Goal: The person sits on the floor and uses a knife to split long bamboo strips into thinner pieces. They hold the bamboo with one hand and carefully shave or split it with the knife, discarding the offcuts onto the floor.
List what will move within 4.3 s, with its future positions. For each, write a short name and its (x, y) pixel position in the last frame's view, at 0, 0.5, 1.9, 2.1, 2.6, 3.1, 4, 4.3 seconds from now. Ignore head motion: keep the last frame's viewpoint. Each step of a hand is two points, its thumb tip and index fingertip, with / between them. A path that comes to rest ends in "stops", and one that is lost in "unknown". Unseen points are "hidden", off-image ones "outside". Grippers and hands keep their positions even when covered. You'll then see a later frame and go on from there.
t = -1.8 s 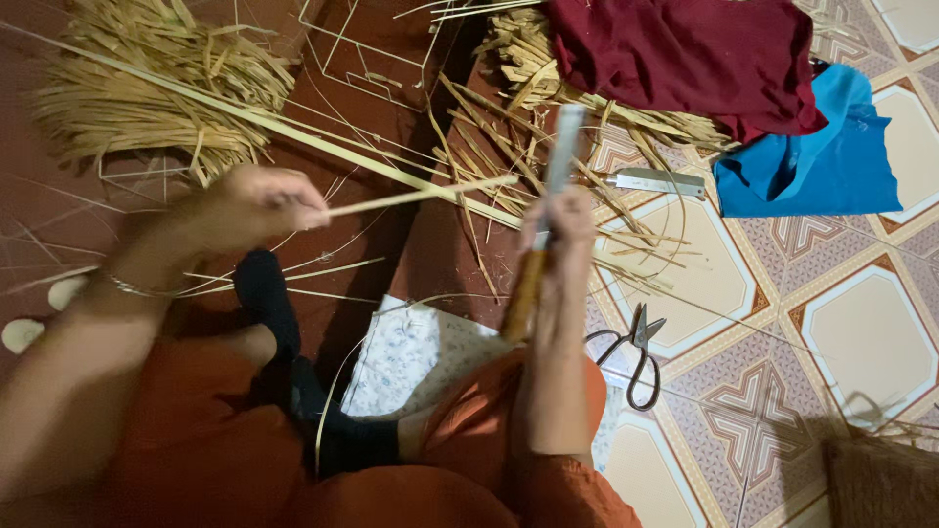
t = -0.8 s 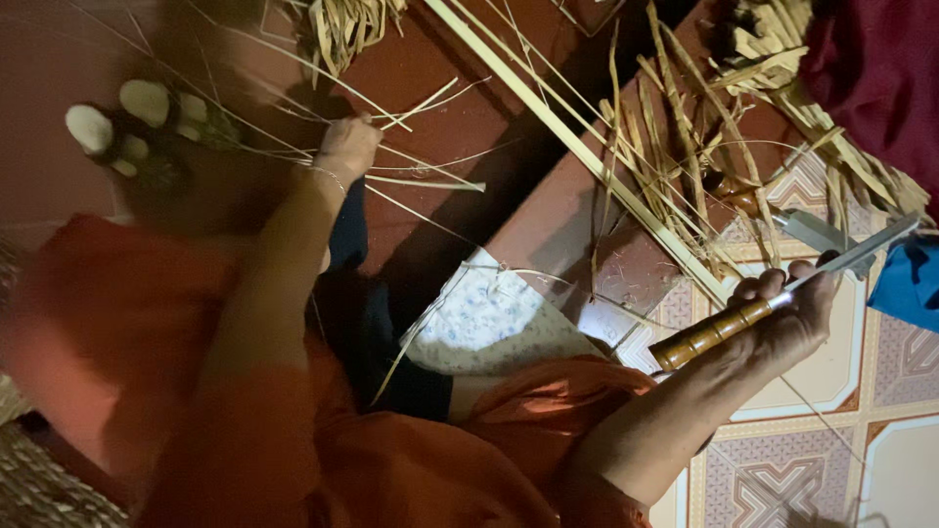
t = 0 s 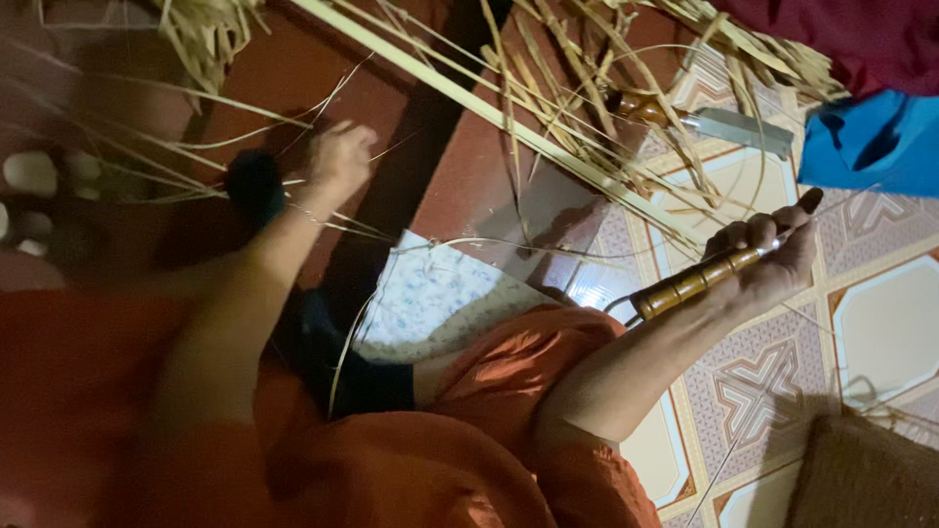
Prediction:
wooden-handled knife: (766, 246) (773, 259) (789, 299) (799, 312) (787, 301) (682, 245) (593, 285) (613, 285)
curved thin bamboo strip: (462, 241) (462, 241) (462, 241) (473, 224) (484, 177) (505, 88) (468, 152) (428, 151)
left hand: (373, 135)/(384, 129) (537, 147)/(527, 155) (610, 82)/(607, 98) outside/(645, 0) (535, 219)/(532, 197) (607, 147)/(603, 140) (520, 235)/(523, 228) (472, 232)/(472, 227)
right hand: (815, 222)/(794, 218) (824, 241)/(825, 215) (842, 294)/(850, 273) (848, 310)/(863, 291) (849, 293)/(858, 270) (730, 208)/(714, 186) (601, 253)/(604, 209) (629, 249)/(634, 215)

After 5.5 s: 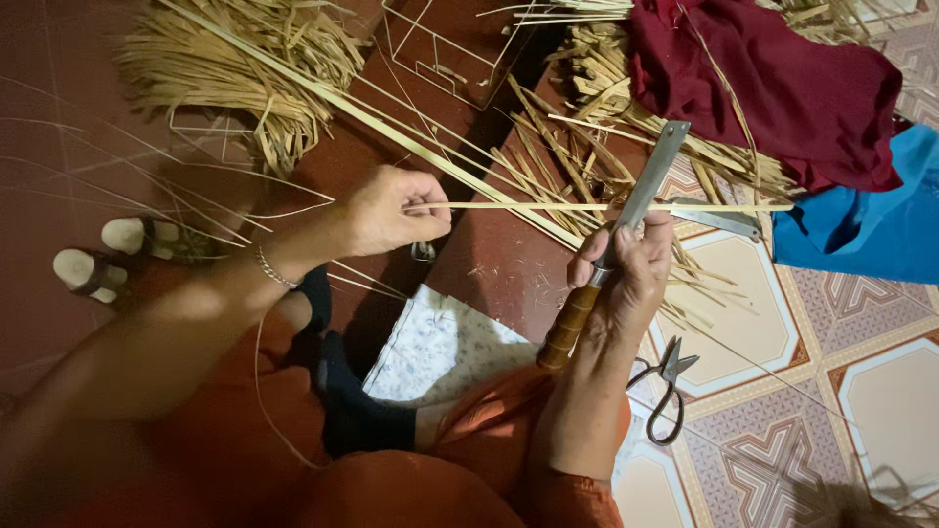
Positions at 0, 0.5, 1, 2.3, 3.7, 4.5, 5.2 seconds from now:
wooden-handled knife: (605, 264) (584, 261) (512, 273) (490, 269) (571, 262) (519, 268) (601, 266)
curved thin bamboo strip: (433, 205) (459, 206) (448, 221) (462, 230) (345, 193) (418, 222) (371, 204)
left hand: (442, 229)/(435, 228) (439, 250)/(457, 170) (444, 228)/(446, 227) (459, 243)/(465, 234) (343, 192)/(339, 201) (420, 230)/(420, 228) (367, 212)/(368, 212)
right hand: (626, 229)/(639, 213) (596, 221)/(608, 216) (517, 239)/(525, 222) (495, 242)/(503, 228) (589, 229)/(602, 220) (528, 236)/(538, 219) (624, 236)/(639, 230)

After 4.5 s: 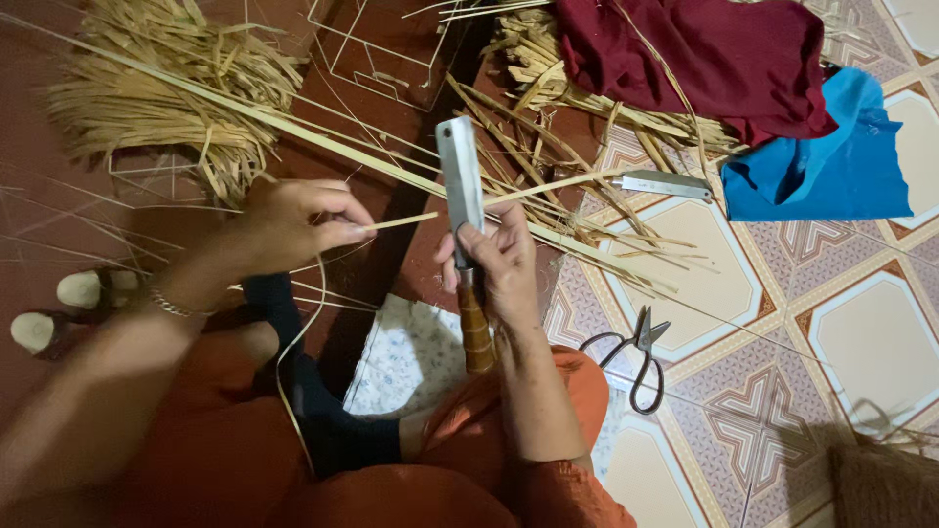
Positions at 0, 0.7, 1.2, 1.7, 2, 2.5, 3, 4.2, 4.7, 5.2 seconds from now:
wooden-handled knife: (465, 257) (545, 243) (563, 241) (447, 258) (479, 245) (520, 240) (565, 243) (641, 236) (630, 209) (451, 251)
curved thin bamboo strip: (367, 227) (321, 217) (364, 204) (365, 225) (347, 224) (322, 222) (289, 215) hidden hidden (186, 111)
left hand: (365, 234)/(366, 233) (309, 225)/(312, 225) (356, 202)/(356, 203) (359, 229)/(357, 226) (337, 228)/(336, 230) (306, 229)/(308, 232) (281, 213)/(274, 227) unknown
right hand: (467, 224)/(476, 207) (561, 210)/(575, 203) (573, 207)/(587, 163) (445, 228)/(448, 208) (478, 212)/(487, 200) (525, 206)/(532, 196) (576, 206)/(587, 198) (666, 208)/(651, 209) (657, 180)/(644, 185) (444, 240)/(424, 211)

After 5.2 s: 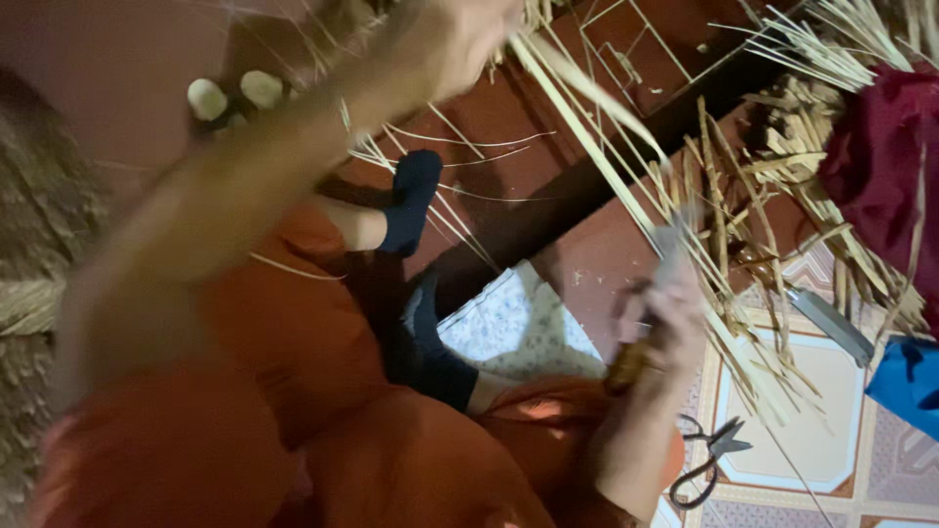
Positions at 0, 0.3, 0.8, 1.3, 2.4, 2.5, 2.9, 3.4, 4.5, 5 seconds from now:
wooden-handled knife: (654, 301) (607, 286) (712, 319) (644, 229) (486, 180) (492, 183) (545, 292) (567, 300) (697, 383) (697, 382)
curved thin bamboo strip: (528, 44) (495, 177) (463, 171) (438, 32) (469, 143) (476, 152) (447, 132) (463, 135) hidden hidden
left hand: (508, 24)/(497, 30) (500, 174)/(492, 178) (301, 118)/(313, 118) (275, 94)/(292, 83) (455, 150)/(480, 140) (457, 150)/(472, 152) (439, 138)/(443, 137) (459, 128)/(460, 119) (537, 206)/(548, 207) (655, 210)/(680, 206)
right hand: (658, 289)/(651, 249) (609, 266)/(597, 210) (753, 276)/(735, 260) (667, 192)/(652, 166) (490, 134)/(480, 121) (493, 141)/(484, 130) (554, 257)/(536, 257) (582, 268)/(577, 251) (739, 369)/(732, 349) (727, 366)/(729, 349)

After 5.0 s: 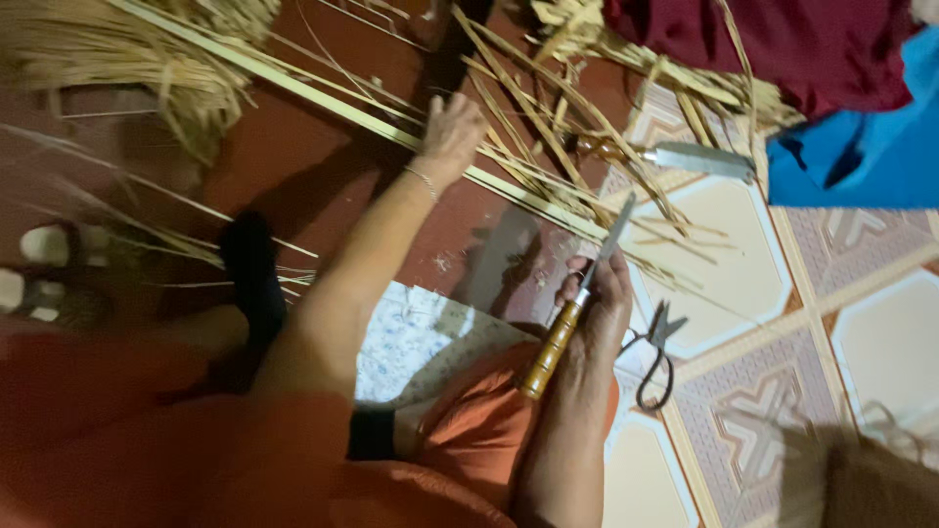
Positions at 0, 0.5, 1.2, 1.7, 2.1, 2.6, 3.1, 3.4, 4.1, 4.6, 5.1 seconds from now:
wooden-handled knife: (584, 293) (568, 311) (669, 269) (464, 290) (484, 287) (535, 287) (598, 287) (628, 288) (478, 295) (577, 295) (646, 292)
long straight bamboo strip: (411, 114) (452, 129) (382, 194) (438, 237) (441, 243) (414, 231) (365, 208) (300, 181) (415, 233) (383, 213) (308, 193)
left hand: (465, 138)/(487, 119) (526, 146)/(536, 150) (288, 197)/(297, 208) (419, 236)/(422, 234) (417, 245)/(423, 239) (379, 241)/(381, 237) (314, 217)/(312, 226) (226, 181)/(232, 189) (417, 233)/(418, 228) (366, 222)/(363, 222) (288, 202)/(288, 207)
right hand: (601, 262)/(598, 242) (588, 278)/(583, 249) (712, 233)/(716, 186) (466, 256)/(466, 230) (490, 255)/(486, 244) (550, 252)/(548, 242) (620, 251)/(620, 245) (654, 256)/(656, 248) (483, 257)/(488, 244) (598, 263)/(605, 254) (672, 259)/(676, 247)

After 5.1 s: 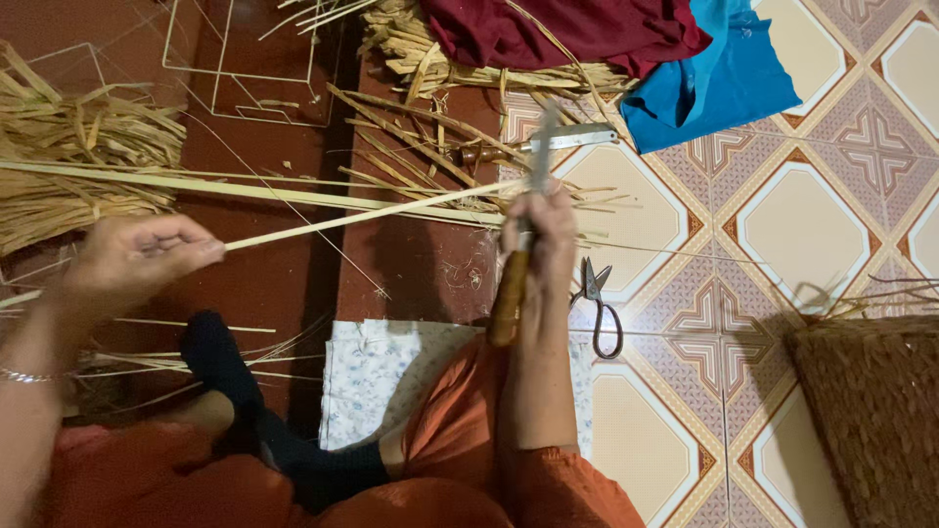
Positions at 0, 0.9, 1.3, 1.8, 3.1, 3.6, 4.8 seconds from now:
wooden-handled knife: (525, 232) (376, 291) (477, 237) (401, 268) (365, 259) (423, 268) (394, 291)
long straight bamboo strip: (227, 246) (193, 272) (141, 281) (105, 293) (96, 333) (115, 323) (85, 311)
left hand: (209, 254)/(212, 262) (317, 241)/(323, 218) (313, 216)/(318, 214) (299, 217)/(306, 215) (318, 220)/(318, 230) (339, 257)/(344, 257) (304, 255)/(311, 253)
right hand: (531, 197)/(533, 189) (369, 256)/(360, 208) (493, 170)/(448, 172) (398, 218)/(365, 242) (363, 249)/(364, 208) (418, 222)/(398, 207) (398, 233)/(365, 213)

